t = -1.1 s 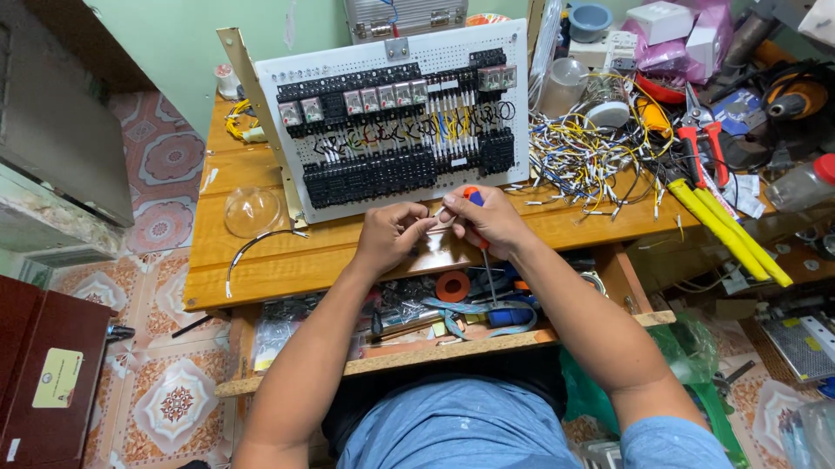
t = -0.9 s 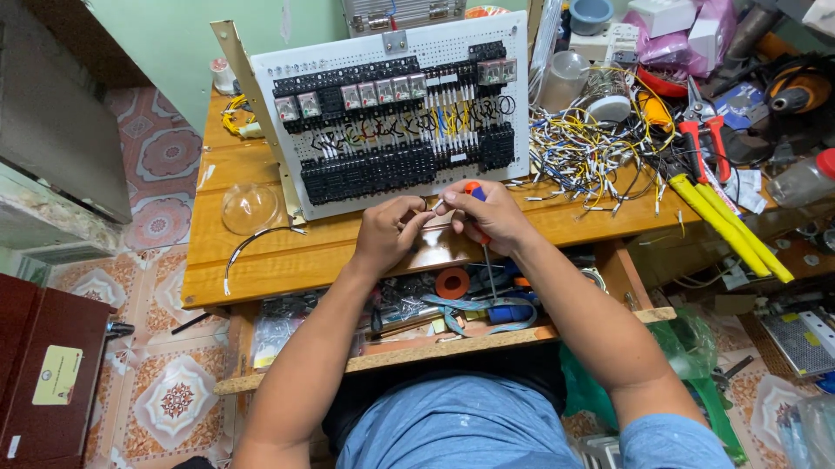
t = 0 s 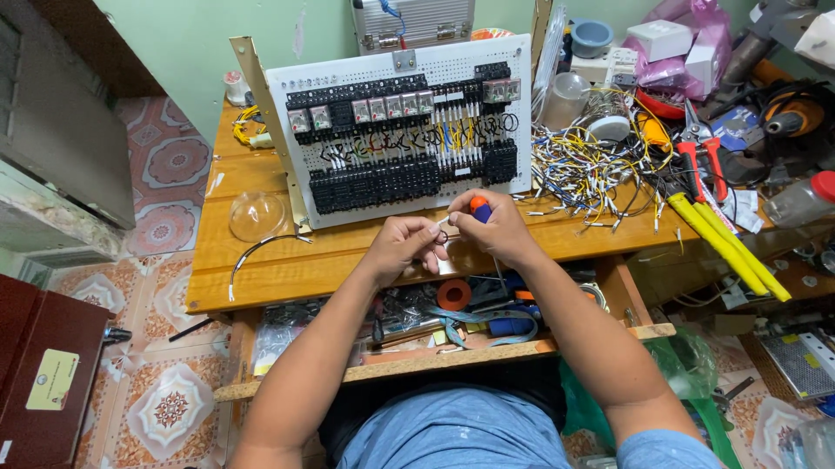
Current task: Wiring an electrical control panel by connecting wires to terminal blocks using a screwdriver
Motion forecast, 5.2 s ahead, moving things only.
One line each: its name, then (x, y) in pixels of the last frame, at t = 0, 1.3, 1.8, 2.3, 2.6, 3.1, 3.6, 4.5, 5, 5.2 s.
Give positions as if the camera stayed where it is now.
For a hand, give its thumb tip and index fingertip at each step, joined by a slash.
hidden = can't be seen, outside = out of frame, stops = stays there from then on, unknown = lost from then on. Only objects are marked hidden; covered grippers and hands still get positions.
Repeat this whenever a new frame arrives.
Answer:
orange and blue screwdriver: (492, 250) (492, 253) (491, 251) (487, 250) (488, 252) (486, 253) (486, 252) (488, 255) (479, 261) (476, 264)
short black wire with white ends: (442, 232) (442, 234) (435, 226) (434, 226) (434, 229) (436, 234) (438, 237) (438, 220) (425, 205) (424, 205)
left hand: (438, 226)/(445, 239) (440, 229)/(445, 240) (434, 217)/(439, 216) (432, 217)/(434, 215) (435, 221)/(437, 221) (438, 226)/(439, 226) (441, 226)/(443, 227) (436, 224)/(435, 219) (421, 208)/(422, 211) (420, 207)/(421, 209)
right hand: (453, 217)/(451, 210) (445, 227)/(443, 216) (449, 219)/(448, 210) (448, 222)/(448, 211) (450, 223)/(446, 212) (447, 225)/(445, 216) (448, 225)/(444, 217) (444, 217)/(444, 217) (432, 221)/(431, 223) (433, 224)/(429, 229)

